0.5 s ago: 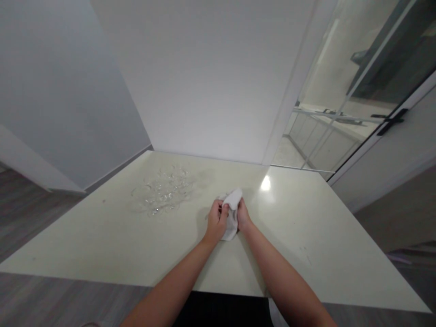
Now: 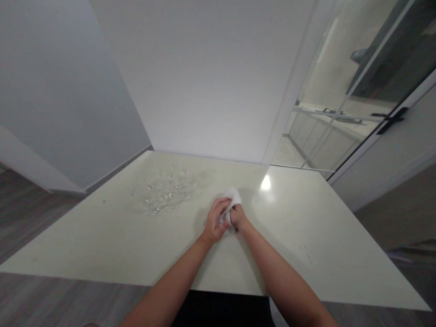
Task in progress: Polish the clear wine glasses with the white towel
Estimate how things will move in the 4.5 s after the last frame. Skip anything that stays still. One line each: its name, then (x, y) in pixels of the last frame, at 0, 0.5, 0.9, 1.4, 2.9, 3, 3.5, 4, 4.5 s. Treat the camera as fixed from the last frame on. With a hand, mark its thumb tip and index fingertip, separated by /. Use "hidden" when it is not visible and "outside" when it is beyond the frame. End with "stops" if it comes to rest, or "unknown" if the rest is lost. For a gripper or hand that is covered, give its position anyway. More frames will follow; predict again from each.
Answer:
white towel: (231, 205) (238, 203) (227, 208) (226, 209) (242, 205) (243, 204) (244, 205) (246, 205) (242, 205)
clear wine glass: hidden hidden (164, 196) (198, 200) (231, 216) (232, 214) (229, 217) stops
left hand: (229, 221)/(233, 204) (238, 218)/(236, 204) (171, 195)/(160, 190) (190, 195)/(175, 199) (237, 205)/(236, 198) (238, 208)/(233, 200) (235, 202)/(235, 214) (235, 206)/(232, 215) (233, 205)/(233, 212)
right hand: (223, 207)/(221, 199) (233, 196)/(224, 202) (231, 199)/(226, 199) (230, 202)/(229, 199) (240, 197)/(236, 198) (241, 197)/(238, 196) (237, 196)/(233, 198) stops

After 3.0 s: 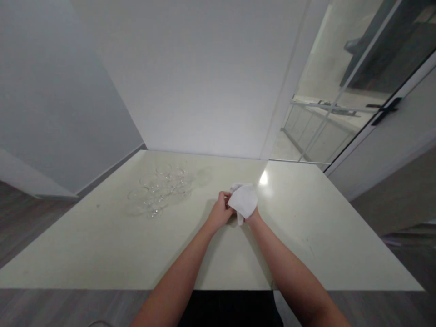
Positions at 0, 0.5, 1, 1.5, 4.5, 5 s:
white towel: (243, 201) (245, 202) (247, 202) (242, 202) (250, 201) (238, 210)
clear wine glass: (233, 211) (230, 214) (231, 213) (229, 213) (231, 201) (230, 203)
left hand: (239, 205)/(234, 197) (236, 199)/(236, 211) (236, 203)/(234, 213) (234, 202)/(234, 209) (238, 206)/(229, 208) (238, 207)/(231, 198)
right hand: (242, 194)/(238, 193) (238, 193)/(234, 195) (239, 192)/(235, 192) (237, 193)/(232, 193) (239, 195)/(232, 192) (233, 208)/(235, 202)

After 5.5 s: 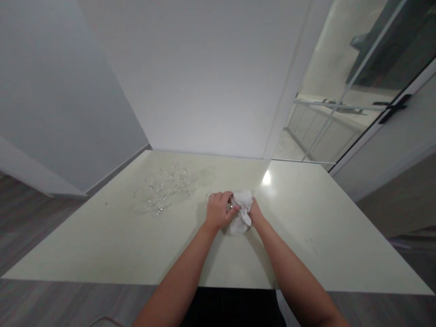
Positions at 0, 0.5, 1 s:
left hand: (240, 206)/(234, 200) (245, 210)/(236, 200) (248, 220)/(240, 199)

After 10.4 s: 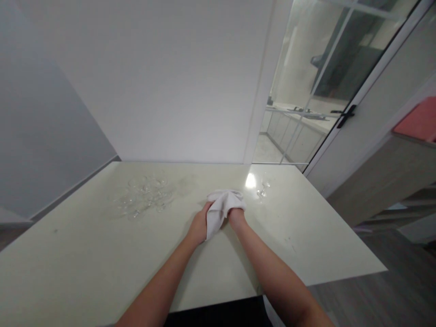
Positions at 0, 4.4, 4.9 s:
left hand: (221, 221)/(219, 205) (219, 212)/(224, 213) (223, 218)/(226, 214)

